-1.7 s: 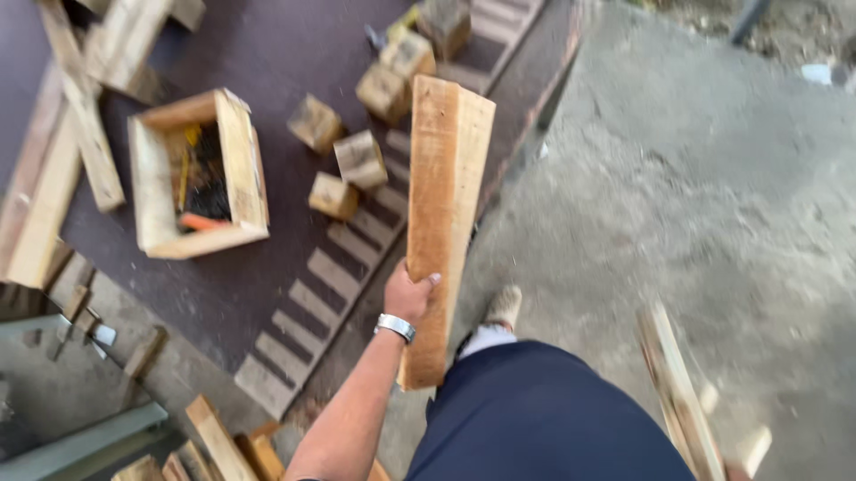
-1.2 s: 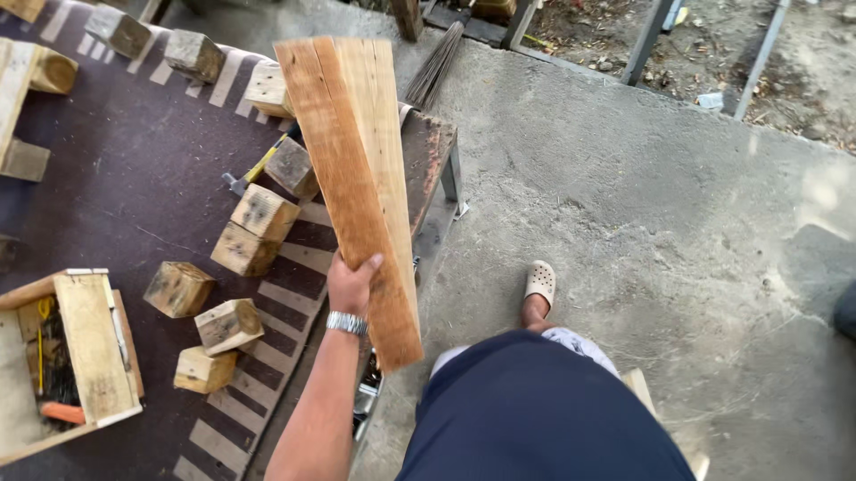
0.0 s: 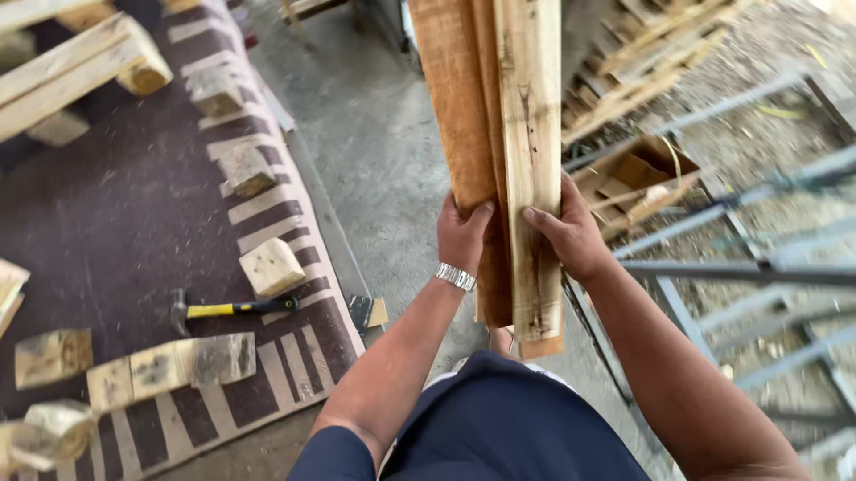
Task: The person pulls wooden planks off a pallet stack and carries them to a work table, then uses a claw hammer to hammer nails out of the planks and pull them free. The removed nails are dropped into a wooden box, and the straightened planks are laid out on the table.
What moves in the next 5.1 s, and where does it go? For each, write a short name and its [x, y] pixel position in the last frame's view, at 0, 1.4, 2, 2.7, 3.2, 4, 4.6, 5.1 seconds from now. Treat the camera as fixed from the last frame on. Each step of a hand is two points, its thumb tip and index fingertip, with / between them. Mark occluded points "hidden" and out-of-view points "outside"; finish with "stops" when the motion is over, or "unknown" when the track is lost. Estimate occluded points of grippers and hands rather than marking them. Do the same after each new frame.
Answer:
orange-brown wooden plank: [461, 127] outside [367, 13] [372, 4] outside [193, 94] [224, 191] [243, 189]
bunch of wooden planks: [530, 147] outside outside outside hidden hidden hidden hidden
grey weathered wooden block: [214, 88] [214, 88] [214, 88] [214, 88] [214, 88] [198, 122] [211, 125] [220, 126]
left hand: [486, 202]/[473, 184] outside outside outside [214, 95]/[211, 102] [216, 119]/[181, 137] [224, 201]/[216, 206] [203, 224]/[210, 226]
right hand: [525, 211]/[532, 171] outside outside outside outside [202, 54]/[164, 47] [234, 176]/[184, 200] [177, 128]/[162, 134]

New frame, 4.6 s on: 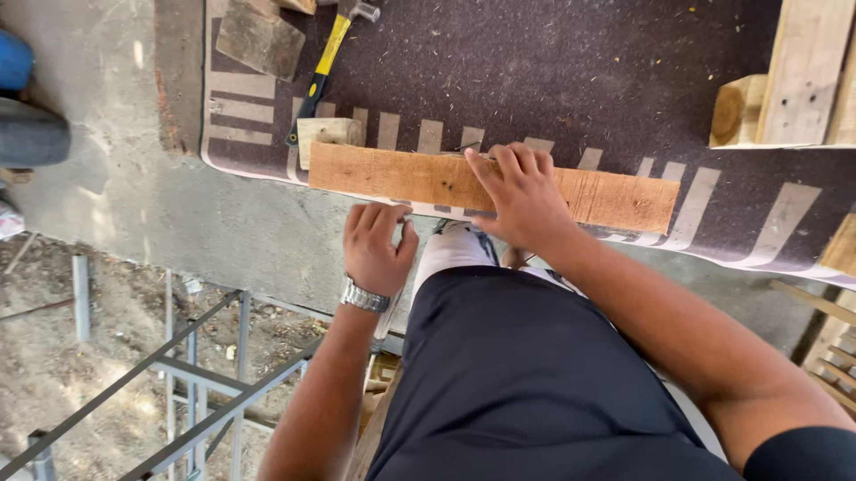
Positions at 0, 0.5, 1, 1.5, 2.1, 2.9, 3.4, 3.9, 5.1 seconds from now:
orange-brown wooden plank: [492, 186] [502, 197] [496, 196] [498, 202] [498, 202] [540, 195] [517, 190] [529, 187] [525, 186]
yellow-handled claw hammer: [328, 56] [328, 56] [328, 56] outside [699, 247] [571, 350] [564, 368] [564, 375] [567, 396]
left hand: [408, 219]/[408, 206] [492, 124]/[492, 126] [420, 137]/[428, 126] [340, 12]/outside [383, 8]/outside [604, 251]/[642, 185] [579, 237]/[625, 181] [587, 230]/[628, 179] [600, 223]/[644, 175]
right hand: [477, 222]/[476, 151] [574, 202]/[581, 177] [355, 56]/[351, 36] outside [689, 243]/[746, 208] [560, 357]/[587, 344] [554, 371]/[577, 363] [557, 376]/[579, 369] [558, 393]/[576, 387]

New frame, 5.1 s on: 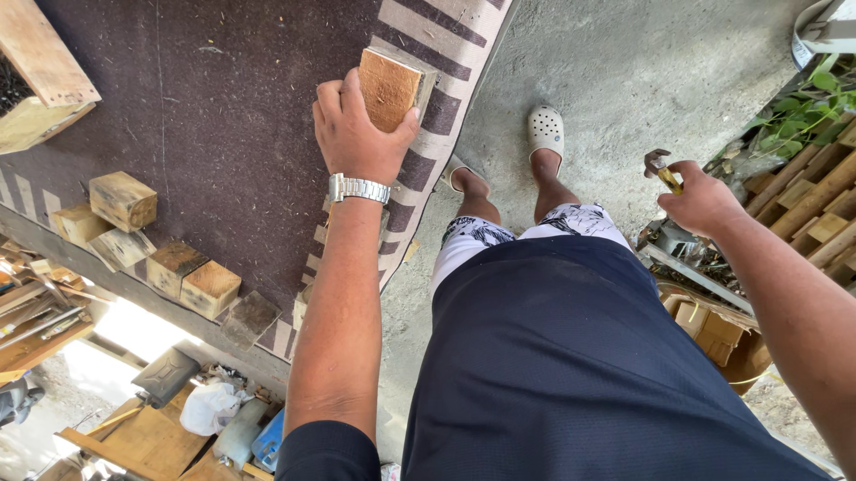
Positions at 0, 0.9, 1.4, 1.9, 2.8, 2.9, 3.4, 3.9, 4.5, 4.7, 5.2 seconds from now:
orange-brown wooden plank: [358, 184] [361, 181] [359, 180] [359, 195] [359, 195] [359, 195] [359, 195] [359, 195] [351, 209] [353, 210] [359, 211]
yellow-handled claw hammer: [671, 182] [666, 179] [667, 185] [677, 191] [656, 168] [657, 169] [671, 190] [665, 175] [639, 157] [618, 142] [507, 114]
small bunch of nails: hidden hidden hidden [311, 134] [360, 171] [360, 174] [376, 175] [360, 121] [388, 75] [390, 78] [403, 78]
left hand: [411, 118]/[354, 72] [414, 114]/[357, 66] [412, 110]/[356, 65] [322, 134]/[310, 104] [339, 148]/[353, 148] [339, 154]/[353, 158] [372, 185]/[377, 161] [367, 130]/[373, 124] [395, 74]/[392, 67] [394, 78]/[391, 71] [403, 82]/[401, 74]
right hand: [653, 196]/[671, 161] [645, 194]/[664, 159] [647, 198]/[664, 165] [663, 202]/[668, 182] [654, 185]/[649, 150] [654, 187]/[648, 152] [660, 203]/[659, 171] [660, 192]/[655, 157] [644, 179]/[646, 157] [625, 171]/[621, 139] [528, 152]/[525, 118]

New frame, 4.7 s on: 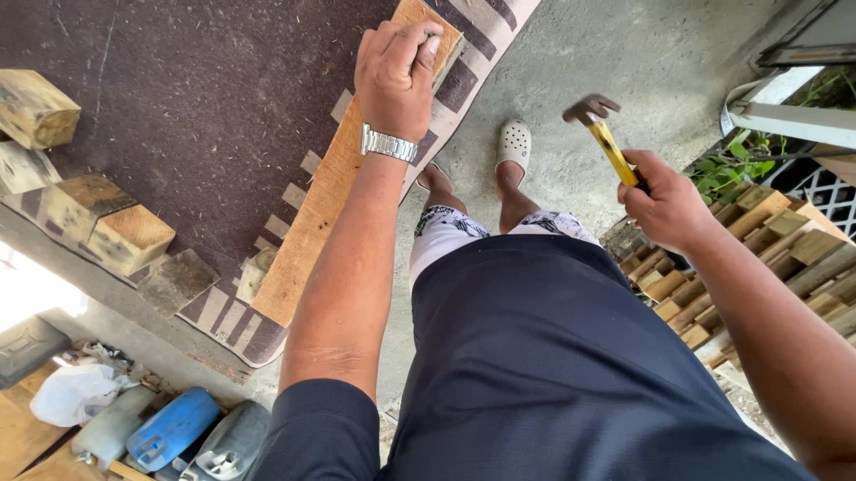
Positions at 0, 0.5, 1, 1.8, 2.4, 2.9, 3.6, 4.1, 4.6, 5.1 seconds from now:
orange-brown wooden plank: [344, 174] [351, 176] [353, 179] [358, 176] [355, 166] [353, 168] [357, 187] stops
yellow-handled claw hammer: [618, 160] [553, 101] [542, 100] [596, 107] [570, 63] [561, 50] [488, 71] [488, 59] [603, 78] [510, 100]
small bunch of nails: [431, 36] [447, 39] [454, 43] hidden hidden hidden hidden hidden hidden hidden
left hand: [435, 37]/[436, 29] [445, 44]/[447, 34] [452, 52]/[455, 42] [449, 99]/[386, 41] [441, 113]/[391, 33] [441, 112]/[392, 33] [453, 98]/[390, 28] stops
right hand: [621, 188]/[619, 158] [576, 141]/[580, 107] [556, 130]/[562, 105] [595, 151]/[596, 136] [561, 113]/[541, 126] [556, 103]/[541, 120] [557, 126]/[562, 98] [576, 109]/[584, 95] [586, 118]/[586, 109] [567, 118]/[571, 95]

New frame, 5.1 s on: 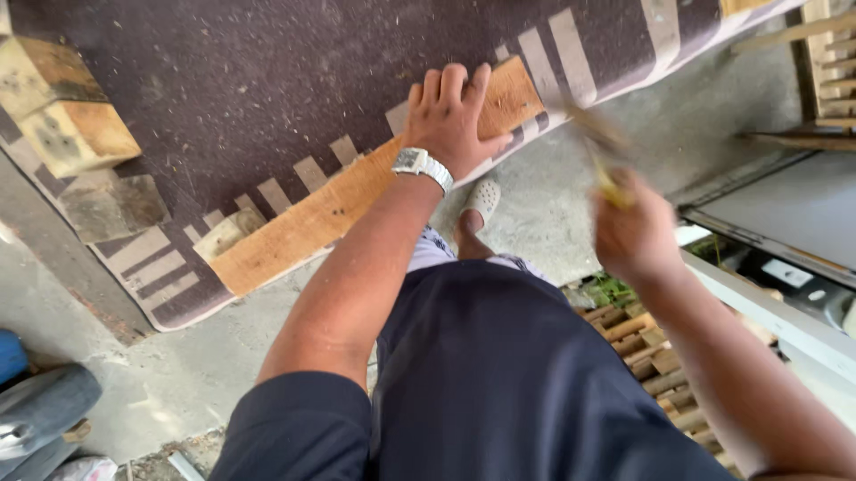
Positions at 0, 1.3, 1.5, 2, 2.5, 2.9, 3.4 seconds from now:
orange-brown wooden plank: [374, 180] [381, 184] [375, 184] [396, 190] [357, 122] [336, 81] [330, 10]
yellow-handled claw hammer: [609, 174] [658, 205] [577, 147] outside outside stops
grey weathered wooden block: hidden hidden hidden [480, 87] outside outside hidden
left hand: [504, 141]/[483, 67] [508, 145]/[488, 69] [512, 146]/[490, 67] [441, 155]/[413, 152] [322, 42]/[320, 80] outside/[279, 8] outside
right hand: [603, 198]/[611, 183] [602, 192]/[606, 203] [587, 198]/[602, 201] [814, 3]/outside outside outside outside

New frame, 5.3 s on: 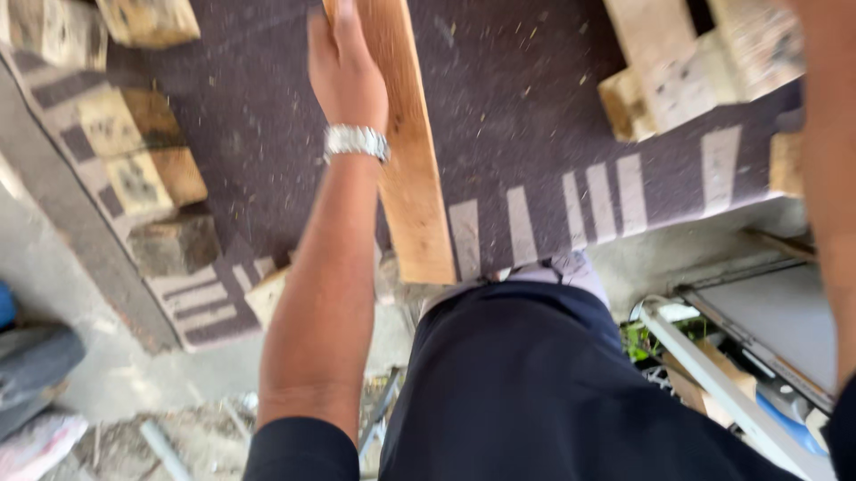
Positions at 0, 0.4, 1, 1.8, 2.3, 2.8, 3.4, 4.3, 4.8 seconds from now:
orange-brown wooden plank: [399, 127] [394, 225] [437, 265] [429, 251] [408, 253] [438, 244] [449, 235] [426, 258] [454, 261]
grey weathered wooden block: hidden [537, 127] [543, 208] [547, 214] hidden hidden hidden hidden [561, 217]
pale wooden block: [267, 294] [267, 294] [267, 294] [280, 293] [274, 289] [284, 295] [296, 291] [283, 291] [297, 280]
left hand: [348, 13]/[359, 32] [413, 215]/[385, 203] [456, 275]/[433, 242] [291, 320]/[270, 273] [302, 313]/[245, 278] [312, 307]/[265, 271] [326, 306]/[271, 271] [298, 309]/[281, 272] [282, 301]/[286, 275]

